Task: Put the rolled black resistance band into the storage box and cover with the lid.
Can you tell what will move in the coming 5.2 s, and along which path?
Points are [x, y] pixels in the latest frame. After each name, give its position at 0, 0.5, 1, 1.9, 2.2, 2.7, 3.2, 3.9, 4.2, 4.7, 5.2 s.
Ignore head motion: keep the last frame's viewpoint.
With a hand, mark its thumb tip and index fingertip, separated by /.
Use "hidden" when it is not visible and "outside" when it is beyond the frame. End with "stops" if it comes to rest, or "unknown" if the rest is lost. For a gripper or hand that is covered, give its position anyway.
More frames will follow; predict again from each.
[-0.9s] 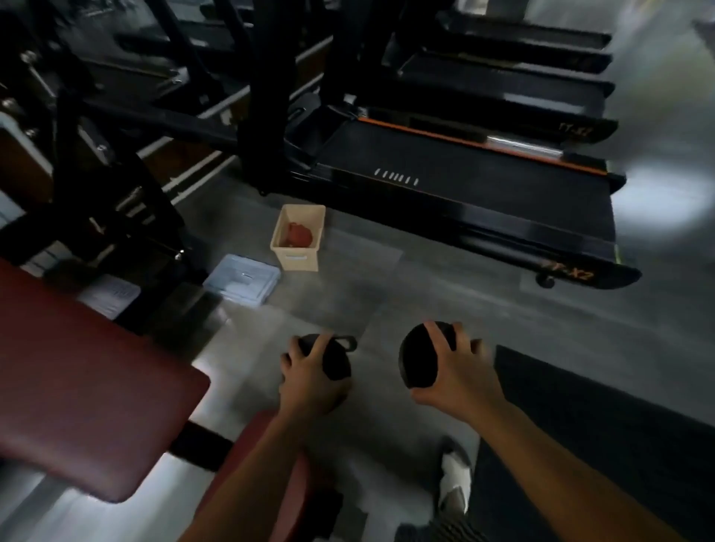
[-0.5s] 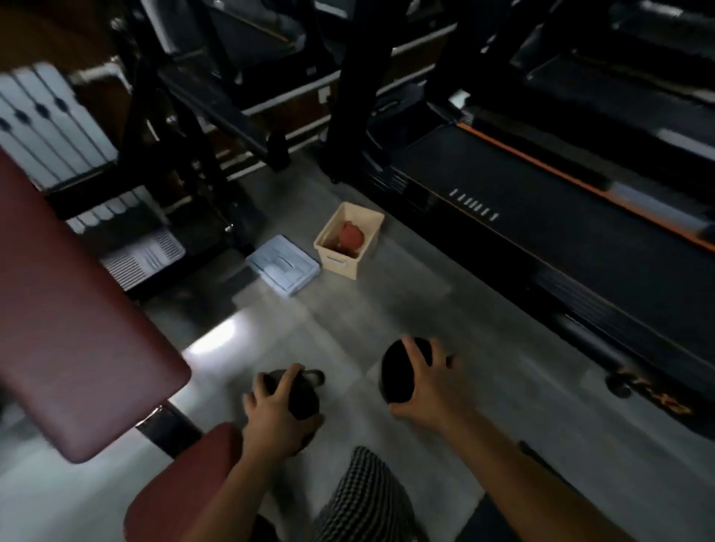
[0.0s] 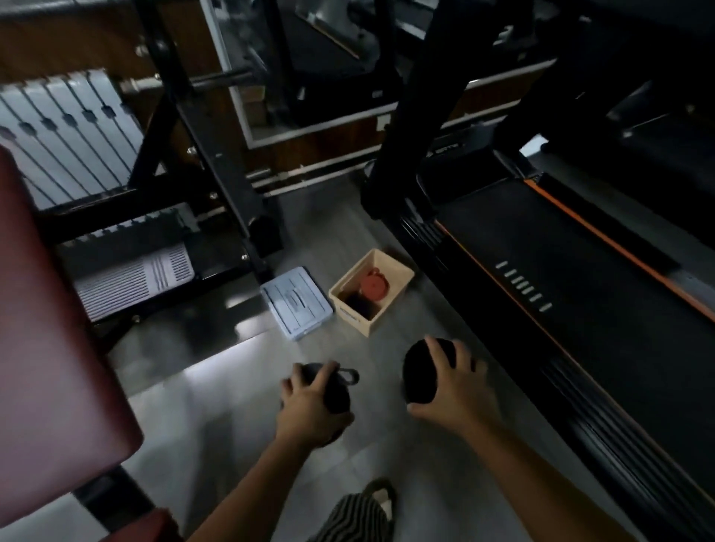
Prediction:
rolled black resistance band: [326, 391] [396, 302] [368, 266] [356, 294] [355, 305] [354, 299] hidden hidden hidden hidden hidden
rolled black resistance band: [430, 370] [468, 272] [408, 237] [378, 273] [378, 282] [372, 285] [355, 301] [355, 304] [352, 306] [350, 306] [348, 301]
left hand: [351, 410]/[333, 355] [421, 310]/[391, 279] [387, 265]/[360, 253] [369, 290]/[354, 285] [362, 296]/[344, 303] [357, 294]/[343, 302] [356, 305]/[350, 309] [356, 304]/[360, 303] [356, 304]/[358, 300] [356, 302]/[358, 305] [355, 294]/[352, 301]
right hand: [406, 401]/[428, 330] [462, 290]/[458, 243] [407, 250]/[394, 219] [379, 281]/[367, 262] [381, 289]/[367, 274] [376, 293]/[362, 277] [357, 306]/[346, 290] [359, 298]/[358, 289] [361, 306]/[360, 298] [360, 305]/[358, 297] [358, 302]/[360, 292]

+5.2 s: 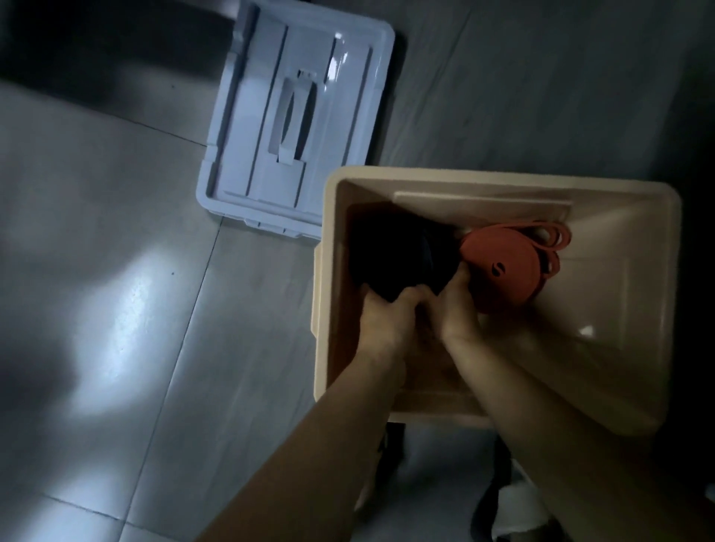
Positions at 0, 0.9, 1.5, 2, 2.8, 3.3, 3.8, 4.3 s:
blue-grey plastic box lid: [295, 118] [295, 118] [288, 126] [176, 108] [475, 273] [463, 229] [474, 206] [470, 203]
rolled red resistance band: [499, 267] [508, 275] [489, 288] [496, 305] hidden hidden hidden hidden
left hand: [421, 284]/[400, 282] [263, 234]/[265, 237] [258, 205]/[253, 217] [117, 249]/[116, 260] [340, 276]/[316, 264] [327, 196]/[327, 214] [351, 182]/[350, 212] [344, 167]/[334, 176]
right hand: [419, 286]/[456, 258] [431, 269]/[476, 242] [436, 244]/[459, 200] [477, 183]/[499, 155] [654, 322]/[680, 287] [652, 308]/[653, 295] [671, 270]/[675, 262] [652, 278]/[675, 262]

